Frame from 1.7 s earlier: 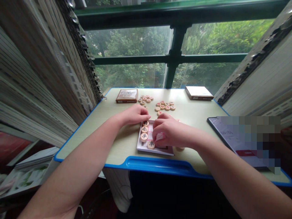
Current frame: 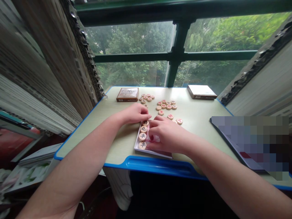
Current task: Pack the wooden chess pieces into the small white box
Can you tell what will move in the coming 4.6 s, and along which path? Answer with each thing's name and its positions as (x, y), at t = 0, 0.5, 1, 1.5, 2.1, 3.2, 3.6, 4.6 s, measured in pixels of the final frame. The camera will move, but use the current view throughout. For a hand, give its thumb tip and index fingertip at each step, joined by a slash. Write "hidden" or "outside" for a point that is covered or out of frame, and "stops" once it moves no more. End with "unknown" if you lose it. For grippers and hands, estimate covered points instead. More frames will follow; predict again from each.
left hand: (151, 117)/(147, 120) (151, 117)/(146, 120) (151, 117)/(145, 121) (151, 117)/(144, 121) (152, 113)/(146, 117) (141, 107)/(147, 107) (134, 105)/(140, 95) (137, 108)/(148, 97)
right hand: (147, 145)/(154, 142) (146, 147)/(152, 142) (144, 146)/(152, 141) (144, 147)/(151, 140) (173, 115)/(170, 116) (162, 107)/(161, 105) (158, 111)/(159, 110) (160, 112)/(162, 111)

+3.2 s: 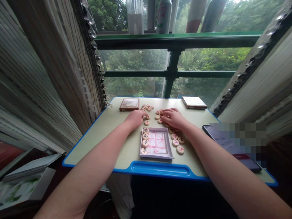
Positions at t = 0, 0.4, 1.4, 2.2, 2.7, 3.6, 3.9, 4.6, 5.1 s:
round wooden chess piece with black horse character: hidden hidden hidden hidden hidden (172, 130) (166, 124) (158, 134) (160, 137)
left hand: (142, 116)/(148, 116) (135, 114)/(141, 105) (139, 117)/(148, 107) (147, 116)/(150, 113) (151, 118)/(151, 120) (152, 118)/(152, 120) (151, 117)/(151, 118) (151, 119)/(150, 119) (154, 121)/(151, 122)
right hand: (161, 116)/(160, 114) (157, 119)/(158, 119) (159, 120)/(161, 120) (172, 128)/(169, 123) (176, 129)/(175, 127) (172, 130)/(173, 129) (165, 123)/(167, 125) (158, 134)/(155, 135) (162, 138)/(160, 138)

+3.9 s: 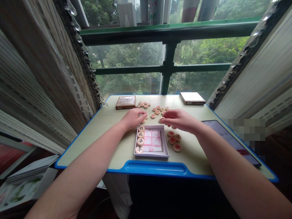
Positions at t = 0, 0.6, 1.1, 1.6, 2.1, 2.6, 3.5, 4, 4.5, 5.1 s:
round wooden chess piece with black horse character: (162, 121) (154, 132) (156, 135) (146, 146) (144, 149) (141, 149) stops
left hand: (147, 114)/(147, 115) (147, 116)/(146, 117) (150, 119)/(148, 119) stops
right hand: (161, 120)/(163, 122) (154, 131)/(151, 133) (158, 136)/(156, 136) (149, 147)/(148, 145) (148, 149)/(147, 152) (145, 150)/(143, 151) (145, 149)/(142, 151) (144, 150)/(138, 151) (145, 149)/(140, 151) (175, 124)/(179, 124)

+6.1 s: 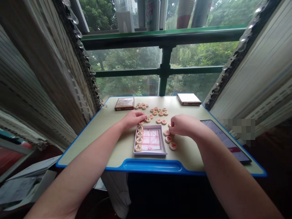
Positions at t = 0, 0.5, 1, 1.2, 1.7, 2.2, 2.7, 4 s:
left hand: (149, 116)/(148, 119) (150, 118)/(148, 120) (149, 119)/(149, 120) (149, 119)/(149, 120) (149, 119)/(149, 120) (149, 119)/(149, 120) (149, 120)/(150, 122) (151, 124)/(149, 126)
right hand: (173, 129)/(173, 129) (146, 141)/(140, 141) (144, 148)/(137, 147) (141, 145)/(136, 147) (139, 140)/(135, 142) (140, 145)/(136, 147) (142, 145)/(138, 148) (171, 131)/(170, 129)

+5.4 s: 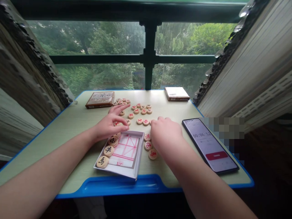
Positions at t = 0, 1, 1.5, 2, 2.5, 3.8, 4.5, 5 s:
small white box: (121, 153) (126, 147) (123, 149) stops
left hand: (129, 128)/(128, 130) (124, 125)/(125, 127) (124, 125)/(126, 127) (126, 125)/(126, 127) (126, 125)/(126, 127) (120, 119)/(121, 121) (121, 122)/(120, 125) (121, 123)/(119, 125)
right hand: (149, 148)/(153, 128) (125, 135)/(121, 135) (126, 132)/(124, 133) (127, 134)/(123, 133) (125, 134)/(121, 134) (126, 131)/(126, 129) (132, 119)/(131, 121) (138, 119)/(132, 121)

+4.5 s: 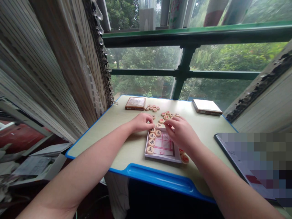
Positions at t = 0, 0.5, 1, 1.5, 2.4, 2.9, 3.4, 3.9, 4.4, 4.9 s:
left hand: (154, 125)/(153, 128) (155, 126)/(152, 128) (156, 131)/(153, 130) (155, 120)/(152, 122) (150, 116)/(156, 114) (151, 119)/(154, 120) (149, 119)/(155, 113) (148, 114)/(150, 108) (148, 114)/(151, 113) (148, 115)/(151, 113)
right hand: (166, 124)/(163, 126) (170, 125)/(164, 126) (165, 132)/(160, 131) (179, 121)/(174, 120) (181, 116)/(178, 115) (180, 120)/(178, 120) (175, 121)/(175, 120) (177, 123)/(175, 122) (182, 122)/(180, 119) (177, 123)/(173, 121)

